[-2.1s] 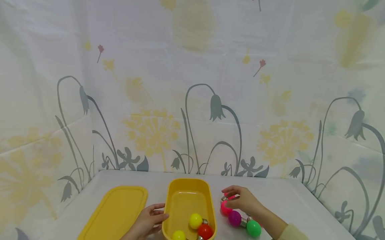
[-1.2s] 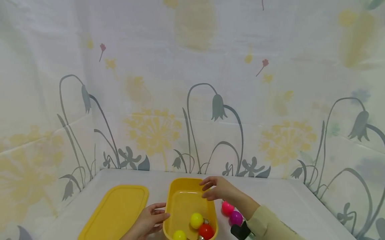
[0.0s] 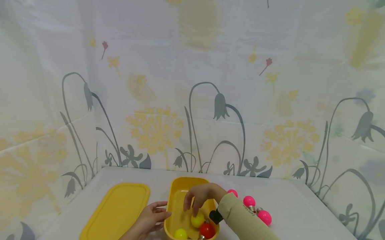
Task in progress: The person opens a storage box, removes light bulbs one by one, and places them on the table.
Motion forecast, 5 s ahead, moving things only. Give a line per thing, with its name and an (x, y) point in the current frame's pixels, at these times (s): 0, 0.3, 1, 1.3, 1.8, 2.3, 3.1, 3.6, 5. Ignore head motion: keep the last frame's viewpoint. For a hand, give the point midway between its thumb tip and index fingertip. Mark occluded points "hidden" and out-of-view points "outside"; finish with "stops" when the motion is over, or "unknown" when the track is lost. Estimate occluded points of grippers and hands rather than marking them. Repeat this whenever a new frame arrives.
yellow light bulb: (198, 220) (197, 221) (194, 213) (196, 208) (202, 202) (217, 199) (242, 202) (257, 209) hidden
right hand: (192, 212) (195, 219) (193, 208) (195, 204) (202, 196) (218, 194) (243, 198) (258, 203) unknown

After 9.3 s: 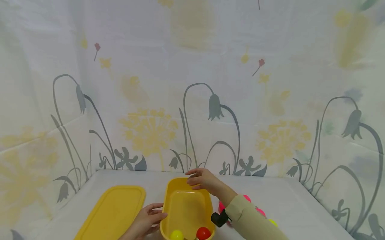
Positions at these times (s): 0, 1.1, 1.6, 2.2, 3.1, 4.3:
yellow light bulb: (177, 235) (177, 235) (176, 236) (176, 234) (186, 216) (225, 201)
right hand: (188, 178) (179, 221) (179, 231) (178, 229) (190, 211) (227, 197)

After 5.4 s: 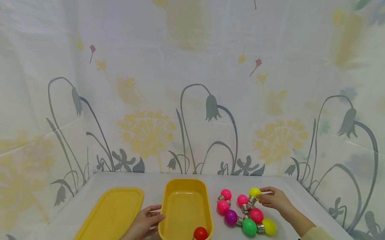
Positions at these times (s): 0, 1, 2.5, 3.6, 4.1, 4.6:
right hand: (259, 192) (260, 197) (249, 187) (215, 189) (202, 199) (199, 218)

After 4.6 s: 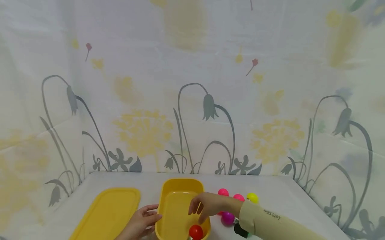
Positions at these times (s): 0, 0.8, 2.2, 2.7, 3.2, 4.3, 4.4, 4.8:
red light bulb: (196, 233) (194, 233) (206, 220) (224, 216) (241, 213) (270, 210) stops
right hand: (196, 218) (195, 232) (208, 218) (225, 214) (244, 213) (270, 209) stops

